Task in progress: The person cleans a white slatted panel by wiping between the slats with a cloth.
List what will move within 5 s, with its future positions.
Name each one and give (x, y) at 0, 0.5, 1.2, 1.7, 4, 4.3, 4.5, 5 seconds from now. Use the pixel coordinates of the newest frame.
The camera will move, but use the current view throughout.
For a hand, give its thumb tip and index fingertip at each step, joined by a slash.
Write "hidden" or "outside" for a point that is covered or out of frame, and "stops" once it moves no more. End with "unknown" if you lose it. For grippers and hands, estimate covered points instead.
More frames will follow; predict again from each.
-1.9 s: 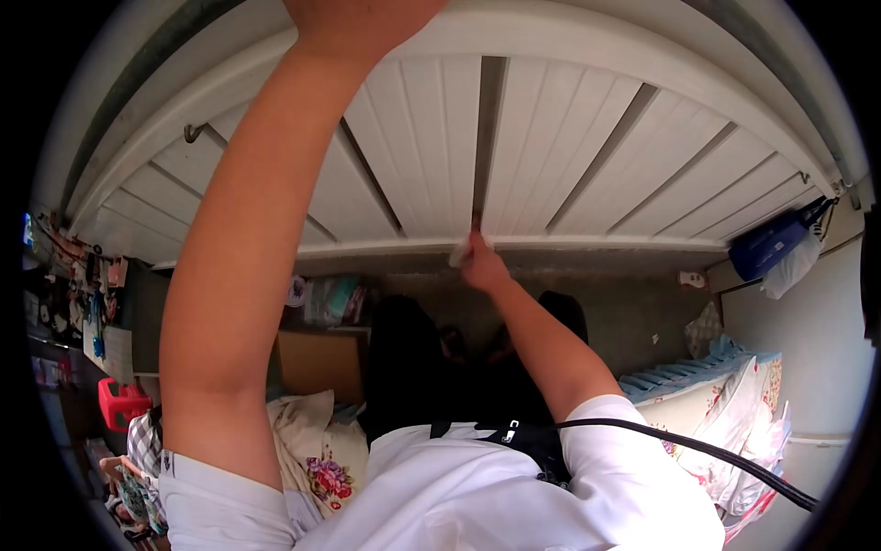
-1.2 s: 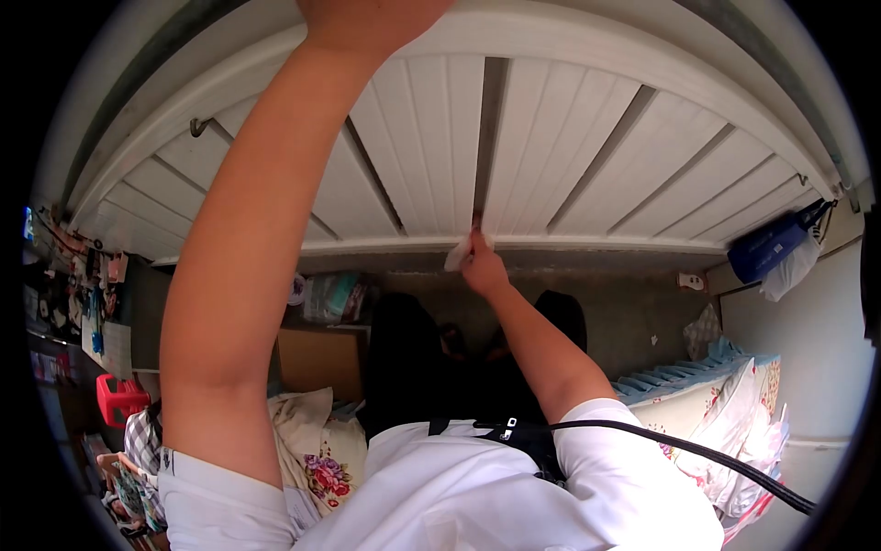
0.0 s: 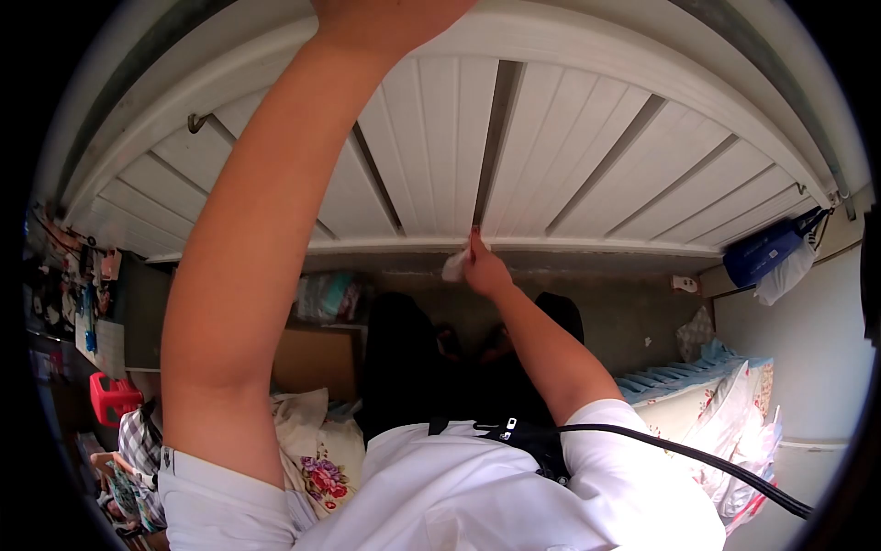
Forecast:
small pink and white cloth: (456, 264) (471, 258) (463, 255) (482, 257) hidden hidden (415, 254) (417, 256)
right hand: (468, 261)/(473, 237) (462, 276)/(477, 236) (464, 258)/(475, 222) (493, 254)/(501, 237) unknown

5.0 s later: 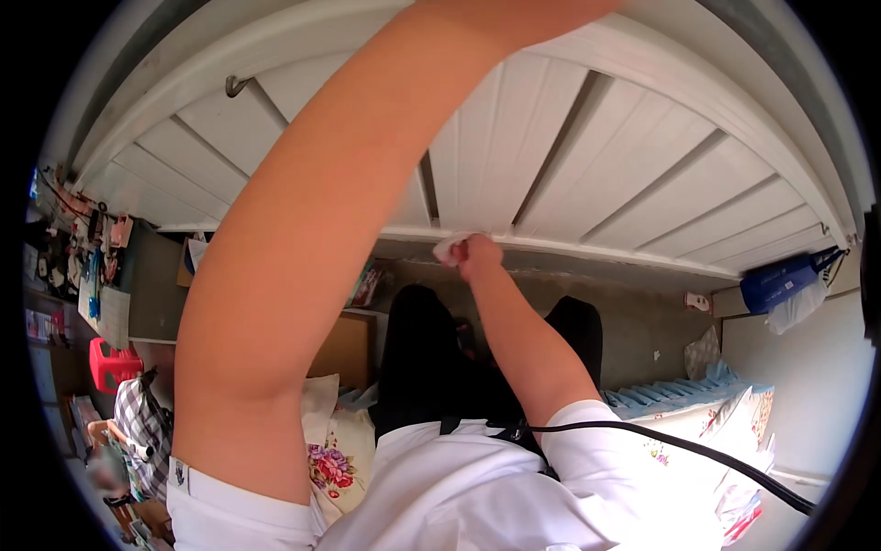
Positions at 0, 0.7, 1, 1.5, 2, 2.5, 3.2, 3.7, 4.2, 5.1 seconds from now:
small pink and white cloth: (449, 249) (609, 265) (534, 254) (534, 256) (429, 270) (424, 241) (438, 235) (447, 242) stops
left hand: outside outside outside (564, 183)/(577, 159) (417, 262)/(418, 250) (421, 240)/(417, 229) (440, 244)/(432, 227) (444, 258)/(433, 225) (437, 256)/(432, 224) (437, 230)/(439, 230)
right hand: (471, 232)/(473, 232) (619, 251)/(617, 251) (551, 246)/(551, 240) (553, 253)/(546, 231) (574, 214)/(567, 185) (749, 20)/(754, 0) (742, 16)/outside stops

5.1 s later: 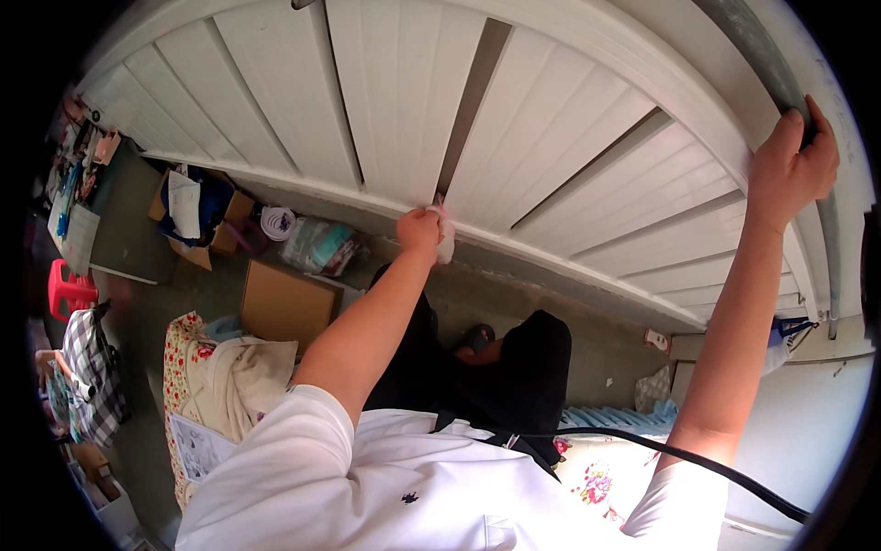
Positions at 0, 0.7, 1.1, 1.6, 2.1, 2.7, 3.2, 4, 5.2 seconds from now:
left hand: (435, 214)/(437, 215) (439, 246)/(434, 209) (438, 230)/(434, 218) (438, 229)/(434, 209) (439, 242)/(439, 202) (433, 242)/(434, 205) (435, 252)/(434, 207) (433, 247)/(437, 202) (432, 243)/(437, 196)

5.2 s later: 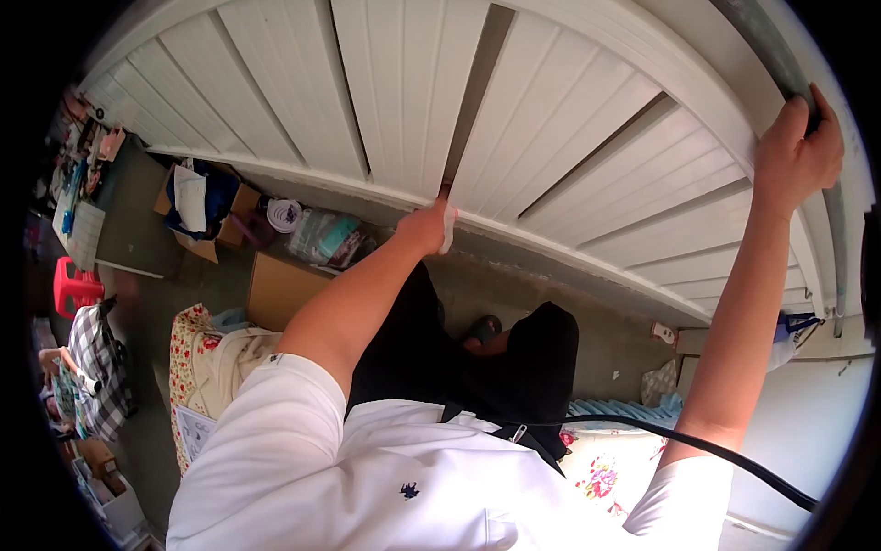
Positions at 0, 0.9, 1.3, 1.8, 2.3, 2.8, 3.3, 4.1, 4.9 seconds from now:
small pink and white cloth: (447, 226) (455, 236) (482, 233) (439, 217) (455, 222) (388, 203) (416, 214) (382, 199) (368, 205)
left hand: (438, 232)/(444, 185) (445, 237)/(448, 226) (473, 233)/(463, 227) (428, 203)/(423, 206) (444, 211)/(441, 208) (376, 189)/(373, 187) (398, 190)/(400, 190) (369, 179)/(372, 173) (359, 194)/(357, 194)

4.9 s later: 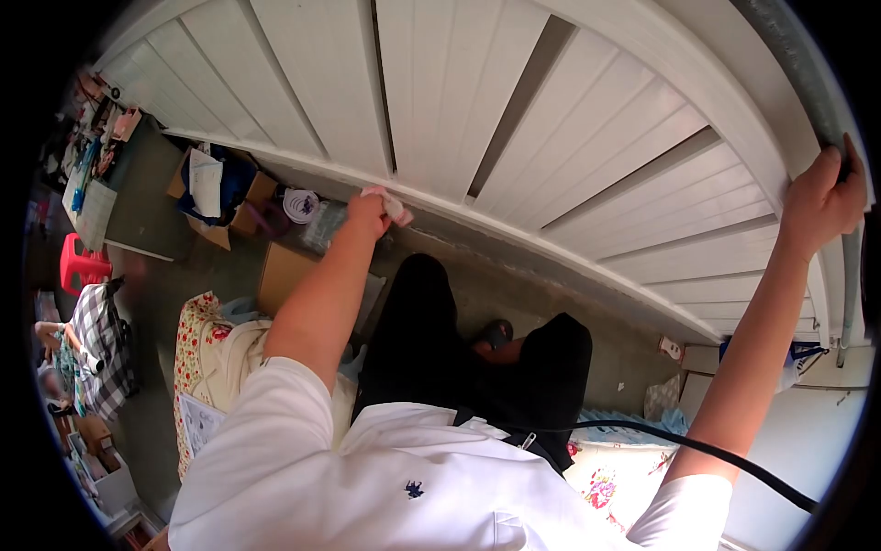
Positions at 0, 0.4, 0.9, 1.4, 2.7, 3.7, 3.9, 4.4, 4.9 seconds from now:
small pink and white cloth: (390, 204) (401, 196) (402, 198) (399, 203) (394, 192) (409, 197) (428, 200) (375, 188) (434, 207)
left hand: (381, 192)/(380, 191) (392, 180)/(389, 188) (404, 208)/(388, 175) (380, 213)/(392, 177) (384, 216)/(385, 182) (407, 208)/(397, 183) (423, 207)/(410, 193) (368, 179)/(371, 179) (429, 195)/(430, 194)

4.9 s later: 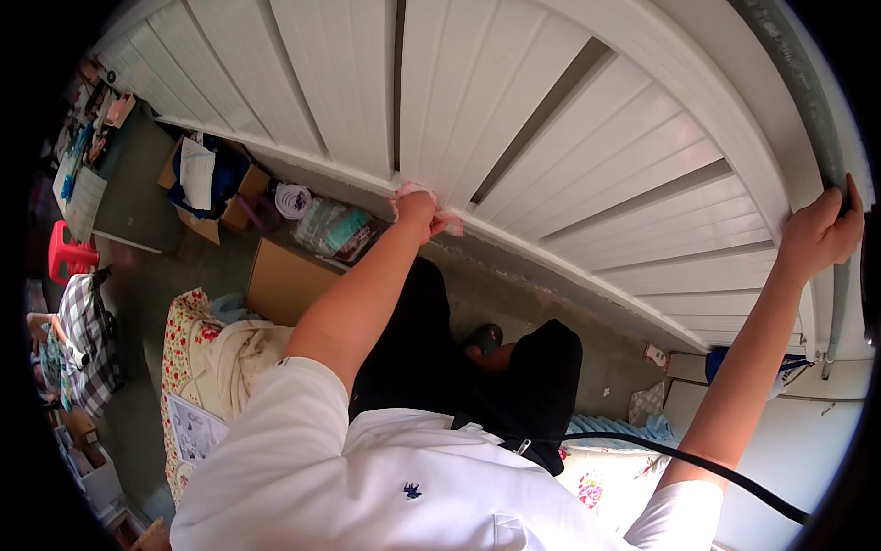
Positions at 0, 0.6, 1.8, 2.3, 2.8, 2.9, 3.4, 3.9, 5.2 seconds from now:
small pink and white cloth: (434, 211) (470, 221) (384, 193) (384, 191) (395, 195) (421, 203) (420, 204) (579, 275) (394, 212)
left hand: (429, 199)/(430, 197) (459, 211)/(455, 205) (361, 175)/(367, 180) (358, 175)/(361, 177) (382, 180)/(383, 179) (410, 191)/(409, 190) (409, 189)/(412, 193) (577, 265)/(583, 263) (381, 195)/(385, 191)

